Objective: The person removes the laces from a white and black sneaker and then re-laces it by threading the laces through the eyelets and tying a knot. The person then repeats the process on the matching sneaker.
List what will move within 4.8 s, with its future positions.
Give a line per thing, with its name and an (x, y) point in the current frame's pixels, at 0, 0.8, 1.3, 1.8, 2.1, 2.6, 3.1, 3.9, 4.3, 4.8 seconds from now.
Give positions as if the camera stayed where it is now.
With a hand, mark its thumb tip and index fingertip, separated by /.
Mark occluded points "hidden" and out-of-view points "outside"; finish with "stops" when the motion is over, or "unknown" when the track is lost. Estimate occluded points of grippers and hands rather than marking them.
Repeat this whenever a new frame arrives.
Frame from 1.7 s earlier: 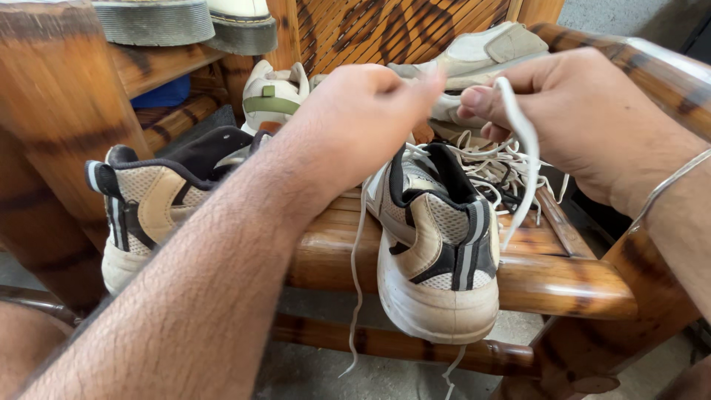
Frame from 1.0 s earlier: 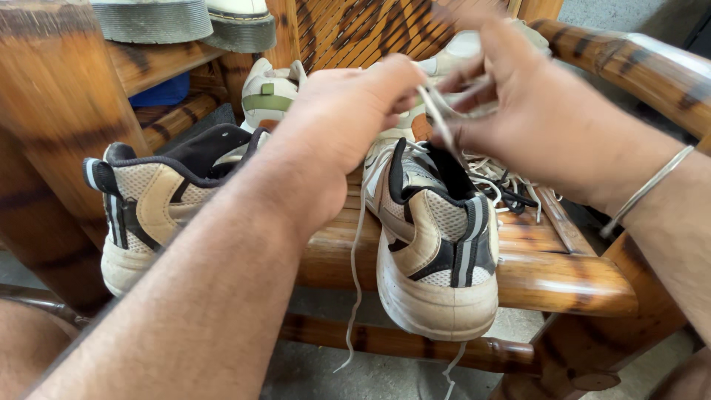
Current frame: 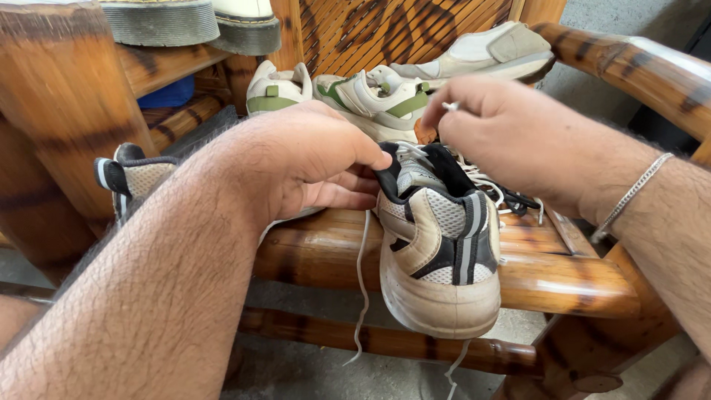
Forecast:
white and black sneaker: (433, 236) (433, 233) (434, 236) (436, 235) (437, 236) (437, 239) (437, 239) (450, 221) stops
white shoelace: (447, 113) (422, 146) (416, 150) (410, 143) (406, 147) (403, 137) (395, 146) (403, 143) (366, 119) (385, 231)
left hand: (386, 156)/(387, 150) (406, 158)/(393, 153) (405, 165)/(381, 165) (389, 156)/(390, 152) (386, 159)/(389, 150) (402, 141)/(395, 150) (368, 116)/(368, 126) (388, 142)/(377, 149) (373, 90)/(382, 127) (391, 204)/(388, 220)
right hand: (450, 121)/(430, 127) (437, 146)/(419, 154) (447, 109)/(447, 146) (418, 140)/(415, 135) (414, 155)/(425, 146) (419, 154)/(424, 145) (421, 166)/(420, 124) (459, 142)/(487, 164) (467, 143)/(492, 171) (457, 143)/(489, 170)

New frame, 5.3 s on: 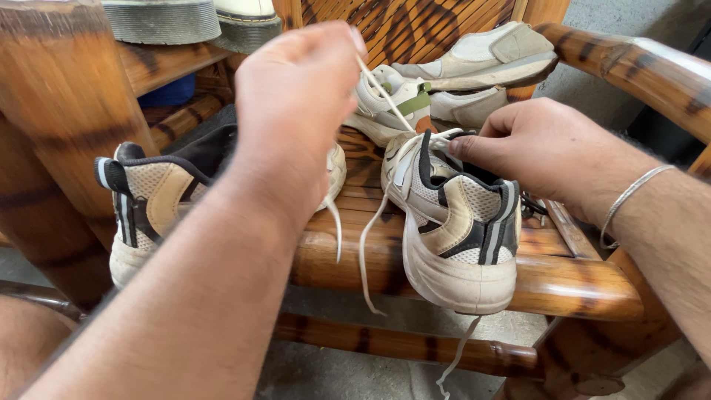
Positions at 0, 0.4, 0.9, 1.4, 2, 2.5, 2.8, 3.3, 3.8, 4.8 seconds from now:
white shoelace: (383, 98) (388, 133) (414, 74) (386, 157) (450, 155) (471, 131) (377, 307) (461, 132) (445, 140) (440, 138)
left hand: (359, 36)/(346, 18) (385, 69)/(402, 73) (465, 127)/(460, 150) (338, 70)/(362, 68) (450, 129)/(446, 133) (459, 131)/(450, 131) (455, 130)/(445, 133) (458, 141)/(452, 120) (438, 164)/(381, 127) (374, 101)/(372, 127)
right hand: (457, 149)/(486, 173) (445, 89)/(443, 129) (452, 73)/(435, 93) (425, 143)/(425, 140) (480, 137)/(480, 159) (483, 136)/(479, 158) (478, 138)/(478, 157) (494, 125)/(486, 138) (514, 82)/(511, 94) (536, 93)/(542, 116)

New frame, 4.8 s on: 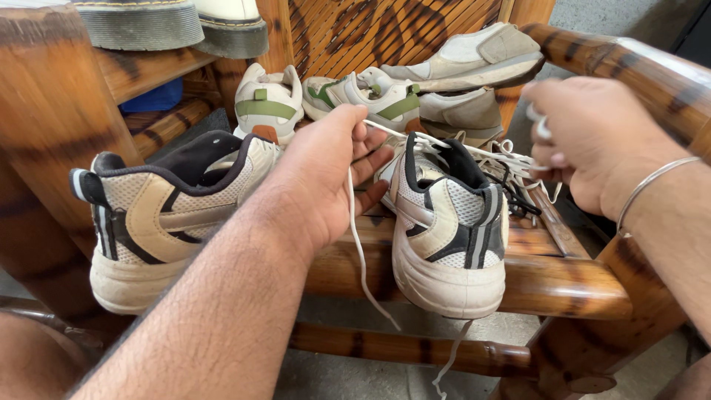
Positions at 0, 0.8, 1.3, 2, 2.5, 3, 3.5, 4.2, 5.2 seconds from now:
white and black sneaker: (447, 222) (447, 222) (445, 221) (380, 208) (396, 218) (426, 235) stops
white and black sneaker: (183, 213) (183, 213) (254, 209) (275, 194) (216, 180) stops
white shoelace: (428, 142) (408, 143) (381, 139) (381, 139) (381, 139) (419, 146) (437, 117) (440, 106) (428, 116)
left hand: (361, 106)/(360, 132) (372, 146)/(367, 163) (288, 165)/(267, 151) (274, 103)/(265, 91) (328, 77)/(330, 63) (375, 157)/(377, 180) (422, 110)/(415, 107) (426, 84)/(433, 99) (423, 108)/(420, 94)
right hand: (521, 95)/(528, 118) (487, 142)/(481, 156) (455, 175)/(462, 188) (413, 160)/(414, 191) (428, 172)/(433, 180) (466, 150)/(480, 160) (461, 86)/(456, 86) (458, 93)/(452, 63) (429, 120)/(415, 126)

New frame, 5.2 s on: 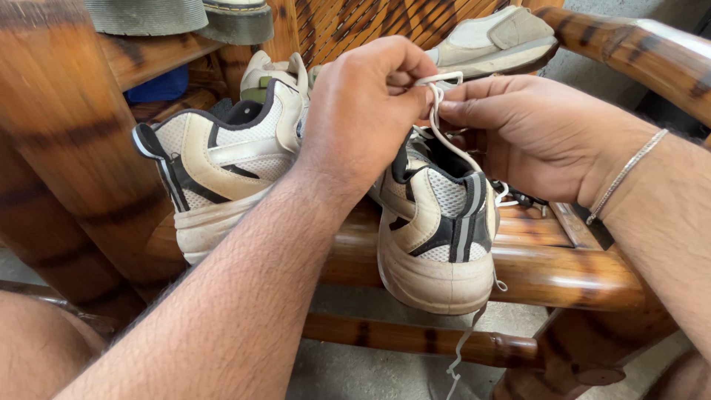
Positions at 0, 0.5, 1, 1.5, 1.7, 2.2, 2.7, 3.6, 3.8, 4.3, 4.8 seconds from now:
white shoelace: (438, 100) (440, 99) (435, 104) (425, 125) (424, 124) (425, 130) (464, 103) (430, 119) (434, 121) (432, 113) (427, 123)
left hand: (433, 91)/(430, 77) (428, 95)/(423, 91) (394, 101)/(405, 113) (346, 92)/(365, 96) (347, 74)/(365, 93) (363, 64)/(378, 78) (459, 111)/(433, 119) (428, 93)/(425, 97) (428, 104)/(424, 95) (432, 97)/(429, 87) (404, 117)/(395, 114)
right hand: (439, 104)/(424, 111) (478, 52)/(449, 79) (509, 57)/(478, 72) (493, 93)/(477, 109) (498, 80)/(480, 102) (501, 61)/(487, 80) (488, 32)/(477, 46) (454, 107)/(450, 132) (463, 97)/(449, 113) (441, 98)/(428, 106) (469, 93)/(462, 118)

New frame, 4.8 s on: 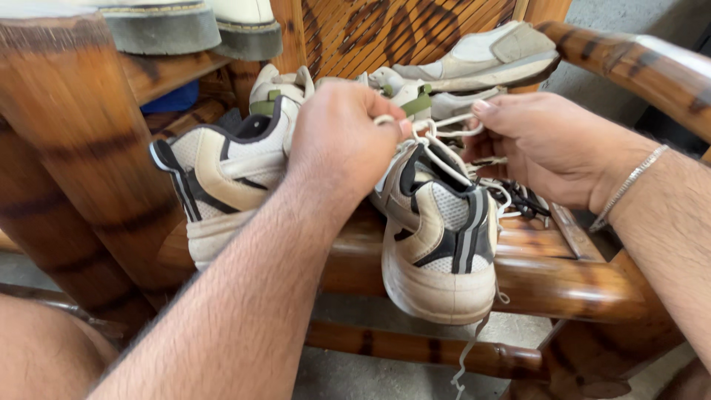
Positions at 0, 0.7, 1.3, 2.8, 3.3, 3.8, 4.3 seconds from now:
white and black sneaker: (438, 229) (438, 229) (438, 229) (453, 131) (468, 127) (458, 113) (467, 123)
white shoelace: (429, 131) (428, 130) (436, 135) (496, 89) (496, 89) hidden hidden
left hand: (407, 125)/(398, 122) (404, 133)/(394, 137) (398, 139)/(389, 147) (468, 119)/(467, 146) (476, 136)/(449, 158) (510, 145)/(398, 119) (438, 130)/(437, 119)
right hand: (470, 102)/(463, 126) (482, 110)/(482, 114) (486, 102)/(482, 106) (477, 122)/(452, 129) (485, 129)/(453, 138) (489, 94)/(450, 105) (503, 105)/(463, 120)

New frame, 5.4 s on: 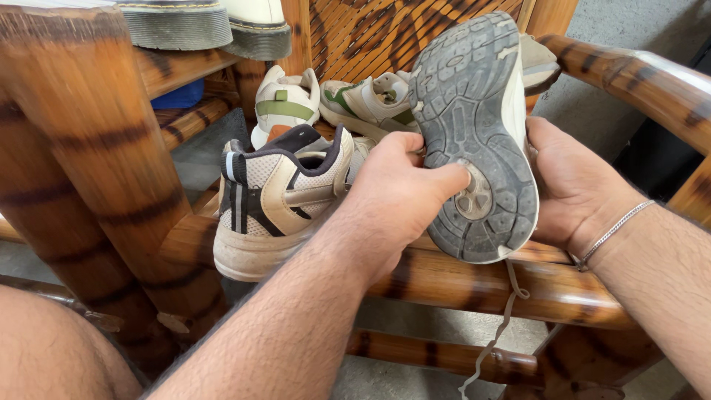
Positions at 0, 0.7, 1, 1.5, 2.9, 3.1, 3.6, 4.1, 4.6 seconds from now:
white and black sneaker: (473, 139) (483, 134) (483, 133) (483, 135) (425, 158) (421, 163) (455, 149) (447, 173) (324, 201)
white and black sneaker: (284, 198) (284, 198) (284, 198) (284, 198) (307, 211) (312, 204) (270, 179) (266, 150) (293, 77)
left hand: (468, 172)/(426, 140) (479, 174)/(430, 131) (478, 174)/(433, 132) (476, 173)/(427, 134) (350, 158)/(322, 135) (313, 202)/(303, 175) (283, 154)/(266, 123) (269, 75)/(258, 55) (290, 34)/outside
right hand: (503, 117)/(463, 124) (521, 114)/(480, 124) (522, 113)/(480, 124) (520, 114)/(480, 124) (446, 188)/(467, 170) (437, 195)/(452, 176) (497, 140)/(500, 141) (461, 160)/(469, 154) (346, 183)/(353, 144)

